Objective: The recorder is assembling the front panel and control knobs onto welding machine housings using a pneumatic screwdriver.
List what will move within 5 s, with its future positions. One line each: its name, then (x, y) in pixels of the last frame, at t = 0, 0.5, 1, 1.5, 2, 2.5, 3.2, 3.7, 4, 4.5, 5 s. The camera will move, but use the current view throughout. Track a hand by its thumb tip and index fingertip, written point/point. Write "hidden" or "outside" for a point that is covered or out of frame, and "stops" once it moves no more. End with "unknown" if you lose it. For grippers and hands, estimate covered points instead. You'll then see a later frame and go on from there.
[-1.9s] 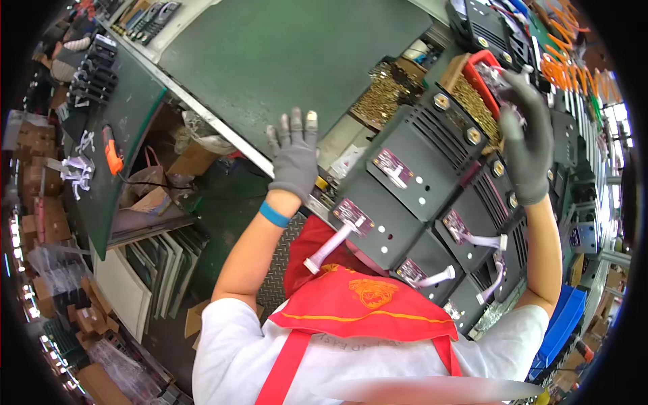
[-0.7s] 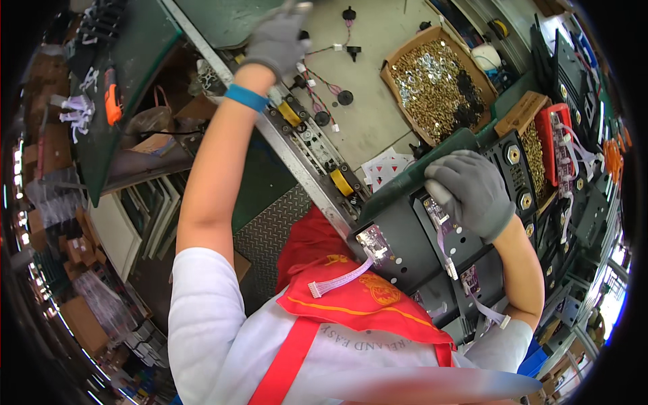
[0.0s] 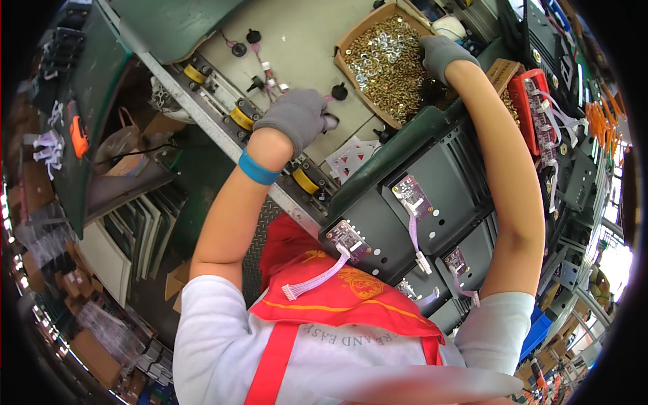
black welder front panel with white faceplate: (443, 184) (443, 184) (443, 184) (443, 184) (455, 191) (414, 196) (412, 208) (409, 206) (408, 206) (405, 216) (404, 222)
black potentiometer with pink wires: (328, 122) (311, 67) (389, 175) (369, 228) (327, 174) (350, 183) (386, 198) (385, 197) (386, 195) (389, 198) (392, 201)
left hand: (327, 123)/(317, 117) (291, 83)/(301, 69) (375, 178)/(375, 166) (364, 236)/(370, 220) (322, 179)/(333, 171) (353, 186)/(367, 185) (381, 204)/(387, 202) (379, 203)/(386, 207) (381, 201)/(387, 200) (373, 200)/(379, 207) (378, 209)/(384, 206)
right hand: (429, 54)/(427, 50) (418, 38)/(413, 31) (409, 186)/(401, 167) (389, 233)/(380, 214) (450, 155)/(444, 108) (443, 239)/(443, 236) (430, 56)/(425, 39) (391, 57)/(390, 45) (395, 57)/(395, 49) (400, 206)/(394, 194) (406, 212)/(396, 191)

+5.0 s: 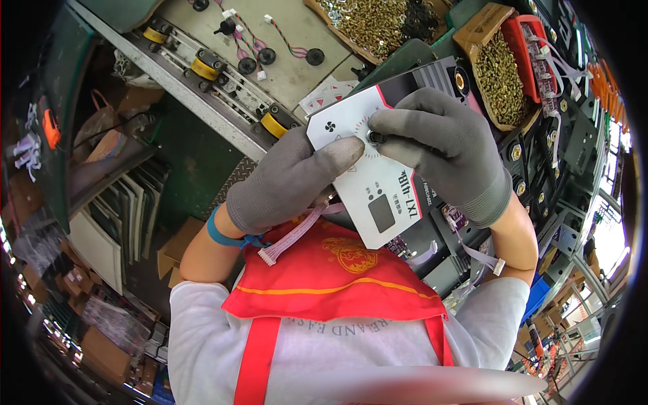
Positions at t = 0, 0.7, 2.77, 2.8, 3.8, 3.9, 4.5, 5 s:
black welder front panel with white faceplate: (392, 164) (391, 169) (406, 151) (405, 151) (410, 142) (394, 99) outside outside
black potentiometer with pink wires: (375, 137) hidden (351, 143) (352, 143) (384, 118) (336, 85) outside outside
pneumatic screwdriver with orange coiled hose: hidden hidden hidden hidden (594, 208) (613, 197) (553, 138) (541, 133)
large green conveyor tray: (122, 10) (122, 10) (122, 10) (122, 10) (122, 10) (122, 10) (122, 10) outside
left hand: (357, 145)/(366, 146) (357, 142)/(368, 147) (344, 157)/(353, 163) (341, 159)/(352, 166) (355, 123)/(370, 146) (287, 97)/(323, 114) outside (131, 14)/(123, 6)

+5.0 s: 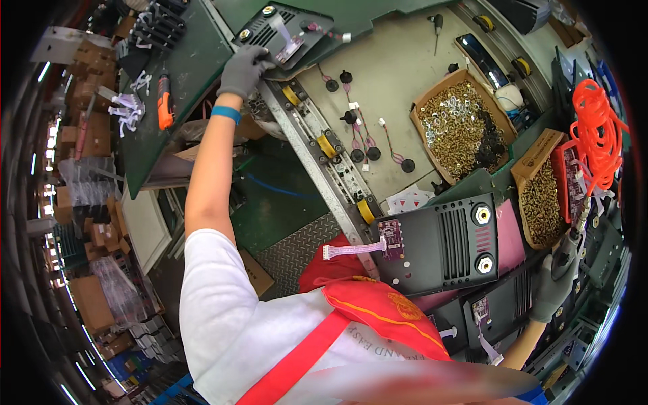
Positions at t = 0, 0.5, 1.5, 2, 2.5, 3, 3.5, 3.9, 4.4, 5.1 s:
black welder front panel with white faceplate: (283, 35) (290, 37) (304, 40) (301, 68) stops
black welder front panel with white faceplate: (435, 246) (435, 246) (435, 246) (435, 246) (435, 246) (435, 246) (435, 246) (435, 246) (426, 256) (422, 239)
black potentiometer with pink wires: (407, 165) (407, 165) (407, 165) (418, 177) (431, 190) (446, 206) (440, 229) (437, 247) (386, 173) (394, 215)
large green conveyor tray: (304, 20) (288, 37) (340, 93) (342, 108) stops
left hand: (270, 63)/(264, 51) (304, 38)/(290, 23) (289, 43)/(287, 33) (394, 169)/(414, 162) (396, 183)/(408, 173) (453, 227)/(456, 170) (432, 254)/(439, 211) (423, 269)/(438, 234) (378, 192)/(387, 162) (383, 220)/(397, 214)
right hand: (554, 257)/(575, 249) (554, 248)/(577, 242) (526, 202)/(535, 179) (487, 123)/(486, 115) (487, 135)/(487, 122) (479, 223)/(476, 207) (462, 248)/(455, 237) (455, 258)/(451, 245) (437, 224)/(442, 188) (434, 279)/(432, 273)

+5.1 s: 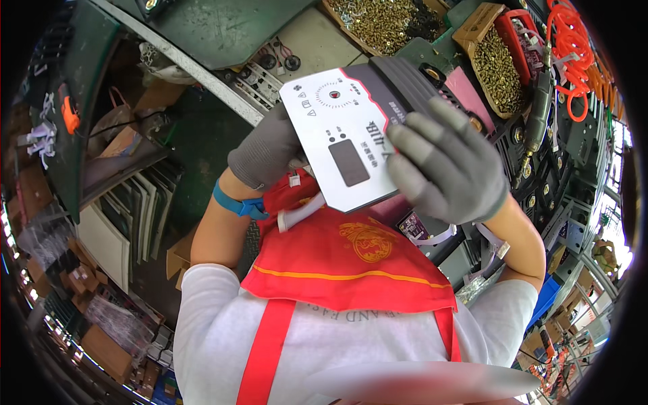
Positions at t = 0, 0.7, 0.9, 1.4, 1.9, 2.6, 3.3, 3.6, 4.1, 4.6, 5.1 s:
black welder front panel with white faceplate: (375, 127) (376, 139) (380, 134) (386, 133) (382, 136) (387, 146) stops
black potentiometer with pink wires: (331, 99) (347, 134) (351, 116) (354, 119) (362, 115) (373, 117) (376, 118) (378, 118) hidden hidden hidden
left hand: (319, 113)/(335, 104) (296, 128)/(324, 142) (340, 113)/(348, 137) (343, 117)/(350, 138) (348, 110)/(356, 132) (353, 111)/(359, 126) (360, 113)/(366, 133) (362, 114)/(367, 134) (366, 119)/(368, 136) stops
right hand: (407, 162)/(402, 152) (414, 170)/(402, 145) (401, 13)/outside outside (385, 57)/(372, 38) (392, 136)/(382, 109) (392, 128)/(378, 105) (394, 133)/(386, 105) (395, 131)/(383, 105) (397, 136)/(384, 107) (395, 143)/(384, 116)

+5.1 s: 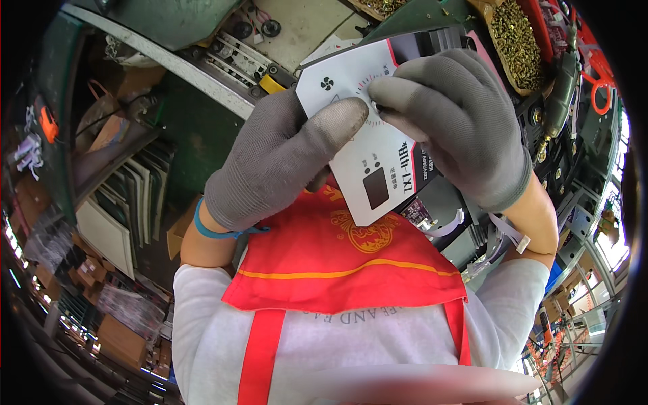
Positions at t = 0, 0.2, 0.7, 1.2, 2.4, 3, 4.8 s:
black welder front panel with white faceplate: (389, 130) (391, 132) (386, 132) (385, 131) (392, 131) (384, 111) (70, 51)
black potentiometer with pink wires: hidden (386, 105) hidden hidden hidden (345, 92) hidden
pneumatic screwdriver with orange coiled hose: (560, 99) (560, 99) (560, 99) (560, 99) (560, 99) (552, 77) (598, 129)
left hand: (358, 102)/(361, 114) (363, 102)/(363, 120) (358, 110)/(359, 117) (361, 114)/(361, 118) (364, 111)/(364, 125) (317, 83)/(335, 113) outside
right hand: (397, 126)/(382, 92) (400, 124)/(394, 88) (408, 122)/(383, 99) (399, 124)/(385, 88) (387, 131)/(407, 95) (536, 90)/(573, 95) (582, 118)/(577, 112)

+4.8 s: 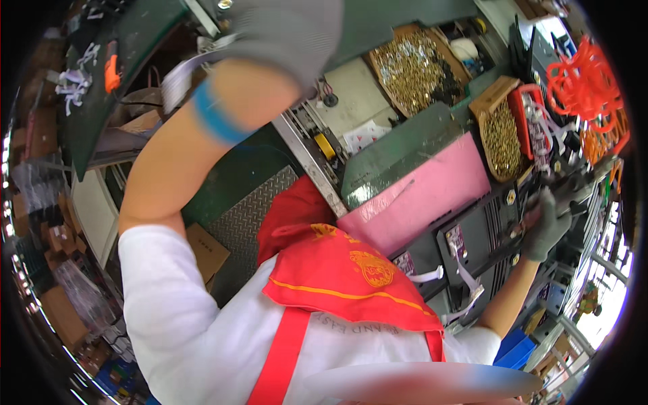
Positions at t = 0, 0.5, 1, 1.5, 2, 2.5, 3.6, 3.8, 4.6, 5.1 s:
black welder front panel with white faceplate: (228, 30) (324, 37) (266, 16) (284, 2) stops
black welder front panel with white faceplate: (484, 231) (484, 231) (484, 231) (484, 231) (484, 231) (484, 231) (484, 231) (484, 231) (517, 257) (447, 182)
black potentiometer with pink wires: (330, 99) (330, 99) (330, 99) (341, 108) (372, 73) (390, 118) (397, 159) (402, 159) (395, 162) hidden
pneumatic screwdriver with orange coiled hose: (562, 197) (554, 206) (546, 194) (537, 186) hidden hidden (535, 187) stops
large green conveyor tray: (359, 22) (359, 22) (324, 27) (293, 20) stops
left hand: (309, 27)/(313, 17) (301, 60)/(296, 32) (313, 18)/(313, 3) (331, 105)/(346, 97) (373, 86)/(374, 72) (387, 127)/(395, 123) (391, 159)/(402, 167) (395, 159)/(404, 166) (389, 162)/(397, 164) (382, 160)/(389, 168)
right hand: (546, 191)/(543, 188) (538, 212)/(547, 208) (528, 194)/(547, 202) (520, 199)/(546, 194) (446, 87)/(442, 82) (429, 92)/(433, 77) (455, 130)/(449, 115) (462, 131)/(458, 120) (520, 253)/(517, 240) (446, 226)/(451, 216)

